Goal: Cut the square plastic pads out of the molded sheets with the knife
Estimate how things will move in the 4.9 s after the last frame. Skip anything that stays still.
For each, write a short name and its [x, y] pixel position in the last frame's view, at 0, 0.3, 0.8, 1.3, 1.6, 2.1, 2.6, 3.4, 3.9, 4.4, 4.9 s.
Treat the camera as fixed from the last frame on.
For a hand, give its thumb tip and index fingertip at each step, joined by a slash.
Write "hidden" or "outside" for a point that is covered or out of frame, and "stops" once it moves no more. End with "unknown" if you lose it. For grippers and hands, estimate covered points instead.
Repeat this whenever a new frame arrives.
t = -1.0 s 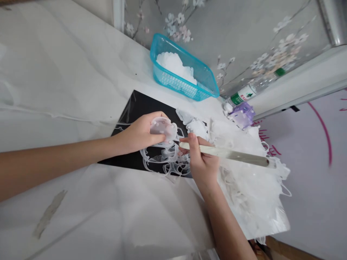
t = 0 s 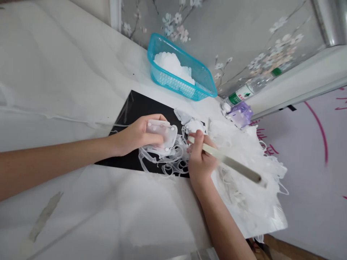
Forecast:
long cream-handled craft knife: [226, 160] [215, 175] [200, 179] [212, 180] [212, 184] [214, 198] [220, 172] [233, 147] [219, 149] [202, 158] [212, 148]
translucent square plastic pads: [162, 135] [161, 135] [159, 130] [158, 127] [155, 122] [153, 119] [163, 127] [168, 128] [169, 130] [173, 136] [168, 134]
stringy molded sheet scrap: [168, 159] [170, 157] [165, 157] [167, 157] [165, 154] [166, 152] [172, 157] [172, 160] [170, 162] [165, 167] [167, 164]
left hand: [165, 142]/[165, 133] [165, 139]/[164, 131] [166, 133]/[162, 127] [162, 125]/[156, 121] [158, 118]/[151, 114] [153, 114]/[145, 105] [166, 128]/[170, 114] [165, 145]/[180, 120] [166, 148]/[183, 124] [163, 152]/[188, 134] [166, 140]/[179, 127]
right hand: [196, 135]/[189, 134] [216, 143]/[205, 128] [176, 146]/[187, 148] [186, 154]/[194, 153] [181, 164]/[188, 161] [181, 177]/[185, 172] [205, 132]/[205, 130] [184, 143]/[183, 138] [175, 147]/[172, 147] [169, 153]/[164, 153] [172, 148]/[169, 151]

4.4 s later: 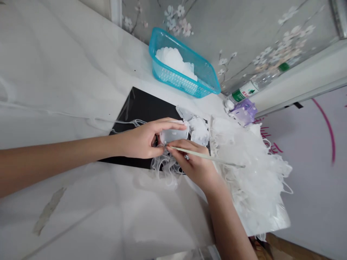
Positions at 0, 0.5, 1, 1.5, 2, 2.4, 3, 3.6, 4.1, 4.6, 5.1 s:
long cream-handled craft knife: [205, 156] [215, 146] [226, 151] [222, 191] [197, 203] [226, 182] [225, 162] [232, 165] [245, 161] [214, 169] [207, 146]
translucent square plastic pads: [175, 133] [170, 131] [165, 128] [165, 142] [167, 144] [165, 144] [166, 143] [164, 143] [161, 142] [165, 143] [198, 125]
stringy molded sheet scrap: [167, 165] [169, 161] [174, 161] [174, 165] [175, 161] [181, 163] [181, 164] [181, 161] [186, 157] [180, 165] [180, 165]
left hand: [165, 149]/[191, 131] [168, 137]/[181, 124] [170, 137]/[167, 134] [176, 140]/[174, 141] [169, 147]/[160, 143] [170, 143]/[163, 141] [169, 141]/[164, 139] [165, 143]/[158, 140] [162, 141]/[157, 140] [166, 136]/[163, 141] [170, 129]/[168, 132]
right hand: [171, 151]/[166, 150] [174, 146]/[171, 149] [181, 143]/[178, 142] [187, 150]/[178, 152] [189, 145]/[183, 154] [210, 136]/[203, 137] [186, 139]/[195, 136] [193, 135]/[203, 134] [209, 129]/[213, 132] [179, 140]/[181, 142] [206, 126]/[212, 122]

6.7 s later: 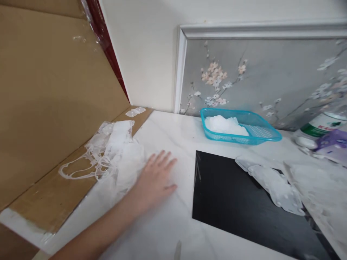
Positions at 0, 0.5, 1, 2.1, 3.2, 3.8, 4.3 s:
long cream-handled craft knife: hidden [267, 195] [289, 185] [272, 238] [292, 213] [260, 218] [257, 232]
translucent molded sheet with several pads: [124, 170] [153, 174] [223, 184] [232, 194] [237, 192] [226, 207] [220, 214]
left hand: [171, 183]/[173, 162] [167, 168]/[171, 157] [184, 194]/[195, 192] [232, 171]/[235, 172] [216, 168]/[208, 151] [200, 180]/[210, 182] [198, 181]/[208, 185]

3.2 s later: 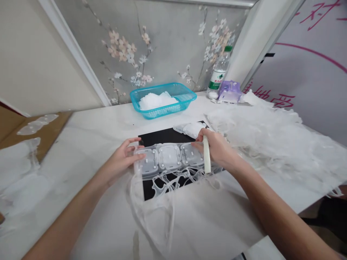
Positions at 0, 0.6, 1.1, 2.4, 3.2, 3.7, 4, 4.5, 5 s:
long cream-handled craft knife: [207, 154] [192, 171] [191, 183] [186, 151] [179, 163] [180, 155] [179, 151] [176, 155] [182, 146]
translucent molded sheet with several pads: [169, 162] [164, 181] [161, 191] [171, 164] [166, 165] stops
left hand: [147, 151]/[142, 138] [141, 171]/[150, 166] [139, 172]/[150, 170] [156, 175]/[154, 147] [156, 177]/[153, 147] [156, 177]/[153, 148] [153, 172]/[152, 148] stops
right hand: [192, 143]/[202, 142] [178, 157]/[189, 155] [177, 168]/[183, 164] [156, 156]/[165, 162] [150, 172]/[159, 174] [161, 170]/[170, 169] [158, 172]/[169, 170] [152, 173]/[163, 172] [155, 167]/[168, 165]

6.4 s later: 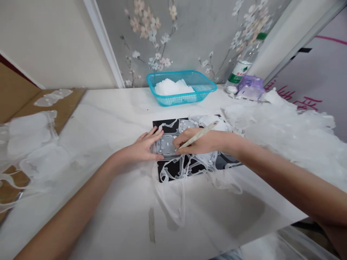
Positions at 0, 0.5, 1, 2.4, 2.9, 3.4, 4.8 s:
long cream-handled craft knife: [196, 136] [194, 141] [209, 127] [207, 122] [198, 118] [201, 120] [196, 148]
translucent molded sheet with several pads: [184, 149] [184, 149] [175, 150] stops
left hand: [166, 158]/[164, 131] [166, 158]/[164, 129] [144, 137]/[147, 122] [173, 151]/[178, 141] [173, 152]/[178, 141] [173, 152]/[178, 141] [167, 156]/[173, 136]
right hand: [178, 154]/[188, 151] [173, 154]/[185, 152] [181, 127]/[187, 131] [185, 134]/[185, 136] [177, 133]/[177, 133] [182, 134]/[182, 136] [172, 157]/[172, 161]

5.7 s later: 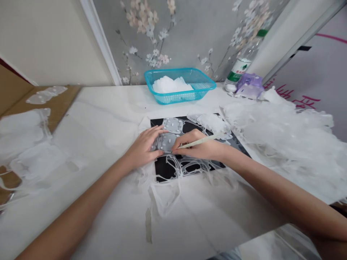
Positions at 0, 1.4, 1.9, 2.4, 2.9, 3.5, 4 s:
long cream-handled craft knife: [200, 141] [204, 135] [197, 133] [192, 138] [202, 133] [197, 129] [203, 131]
left hand: [164, 150]/[169, 134] [162, 151]/[171, 136] [163, 152]/[170, 140] [164, 152]/[169, 142] [163, 151]/[171, 136] stops
right hand: [175, 152]/[174, 154] [179, 151]/[180, 153] [169, 149]/[169, 149] [168, 150]/[166, 153] [178, 151]/[178, 152] [174, 149]/[174, 149] [174, 147]/[174, 148]

